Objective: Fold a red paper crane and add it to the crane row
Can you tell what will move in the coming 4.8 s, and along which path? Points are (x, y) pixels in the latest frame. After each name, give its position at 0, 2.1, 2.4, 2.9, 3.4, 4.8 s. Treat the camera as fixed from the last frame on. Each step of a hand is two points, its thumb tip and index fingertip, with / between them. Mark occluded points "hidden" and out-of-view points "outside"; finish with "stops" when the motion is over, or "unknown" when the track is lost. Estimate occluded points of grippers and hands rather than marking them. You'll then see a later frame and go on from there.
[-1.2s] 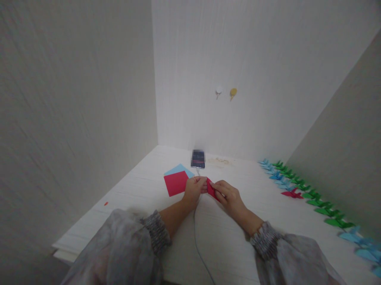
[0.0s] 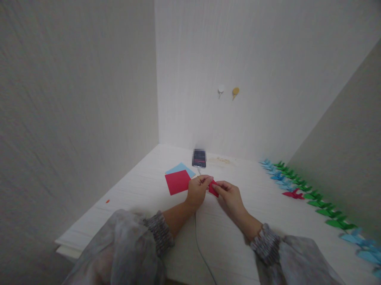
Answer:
partly folded red origami paper: (213, 188) (211, 194) (211, 194) (211, 197) (212, 198) (218, 186)
left hand: (212, 177)/(214, 181) (212, 178)/(210, 183) (213, 178)/(211, 182) (214, 178)/(210, 187) (212, 177)/(208, 186) (218, 183)/(214, 176)
right hand: (213, 185)/(211, 185) (212, 188)/(209, 194) (213, 187)/(210, 194) (211, 190)/(211, 195) (211, 192)/(212, 196) (224, 182)/(222, 178)

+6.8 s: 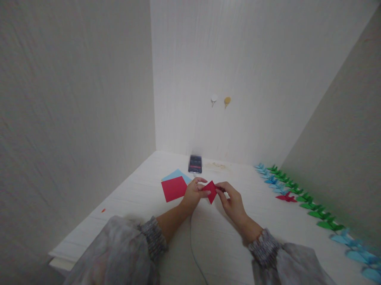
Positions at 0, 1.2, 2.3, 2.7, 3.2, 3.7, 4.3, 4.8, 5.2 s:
partly folded red origami paper: (210, 191) (212, 187) (210, 188) (212, 188) (213, 189) (215, 189) (215, 201) (216, 201) (212, 187)
left hand: (212, 192)/(205, 182) (212, 191)/(203, 179) (211, 192)/(204, 180) (212, 190)/(205, 181) (211, 193)/(207, 182) (214, 195)/(208, 178) (213, 205)/(212, 197) (212, 205)/(208, 201) (211, 195)/(206, 191)
right hand: (219, 190)/(215, 187) (214, 194)/(213, 183) (218, 191)/(215, 191) (218, 190)/(216, 190) (215, 193)/(210, 189) (213, 195)/(214, 198) (213, 201)/(212, 203) (214, 203)/(213, 205) (214, 193)/(214, 193)

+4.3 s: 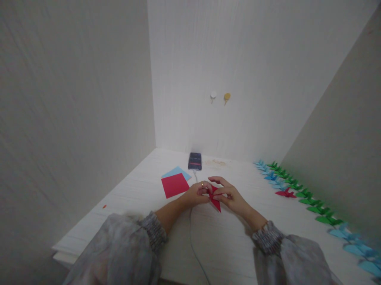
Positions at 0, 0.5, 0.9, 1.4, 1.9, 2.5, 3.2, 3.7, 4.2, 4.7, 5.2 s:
partly folded red origami paper: (215, 197) (216, 197) (212, 183) (211, 183) (211, 182) (210, 178) (209, 185) (208, 185) (209, 186) (208, 186) (208, 189)
left hand: (213, 201)/(212, 193) (212, 201)/(208, 197) (212, 191)/(206, 187) (212, 189)/(206, 181) (210, 185)/(205, 180) (213, 186)/(207, 178) (210, 185)/(210, 181) (211, 184)/(210, 181) (210, 181)/(211, 183) (213, 186)/(210, 182) (212, 188)/(211, 183)
right hand: (214, 197)/(212, 199) (214, 199)/(213, 201) (215, 189)/(214, 190) (214, 188)/(216, 191) (215, 186)/(219, 178) (216, 183)/(214, 181) (214, 189)/(213, 187) (214, 186)/(211, 187) stops

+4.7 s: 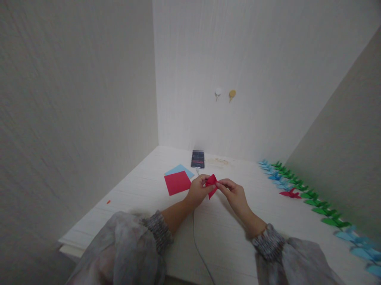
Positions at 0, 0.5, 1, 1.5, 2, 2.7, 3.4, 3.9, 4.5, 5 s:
partly folded red origami paper: (212, 185) (212, 188) (212, 190) (214, 193) (214, 197) (214, 194) stops
left hand: (217, 186)/(214, 181) (216, 187)/(215, 182) (218, 189)/(215, 188) (219, 193)/(217, 192) (218, 198)/(217, 196) (220, 197)/(217, 194) (220, 201)/(215, 197) (219, 200)/(216, 196) (218, 191)/(216, 193) (218, 192)/(215, 193)

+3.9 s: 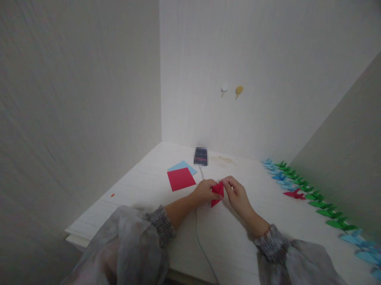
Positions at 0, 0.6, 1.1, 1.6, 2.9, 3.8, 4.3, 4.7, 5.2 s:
partly folded red origami paper: (217, 193) (218, 191) (217, 192) (219, 191) (218, 194) (215, 184) stops
left hand: (222, 198)/(219, 194) (221, 189)/(219, 191) (221, 190)/(218, 191) (223, 192)/(220, 191) (222, 196)/(219, 193) (219, 182)/(215, 180) (216, 179)/(219, 181) (217, 183)/(223, 177) (215, 181)/(221, 178)

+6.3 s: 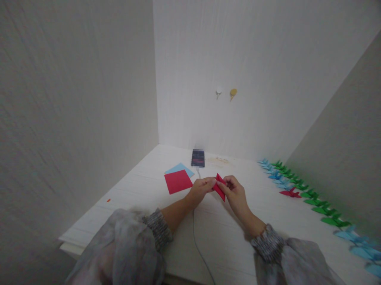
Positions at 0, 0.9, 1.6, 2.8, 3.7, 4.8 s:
partly folded red origami paper: (220, 187) (216, 186) (215, 183) (213, 189) (214, 199) (214, 199)
left hand: (215, 180)/(223, 183) (217, 182)/(219, 182) (216, 182)/(215, 177) (216, 182)/(214, 181) (222, 193)/(221, 191) (221, 193)/(219, 191)
right hand: (220, 181)/(222, 183) (220, 183)/(219, 184) (216, 184)/(220, 179) (212, 189)/(217, 175) (221, 189)/(219, 189) (218, 187)/(218, 190)

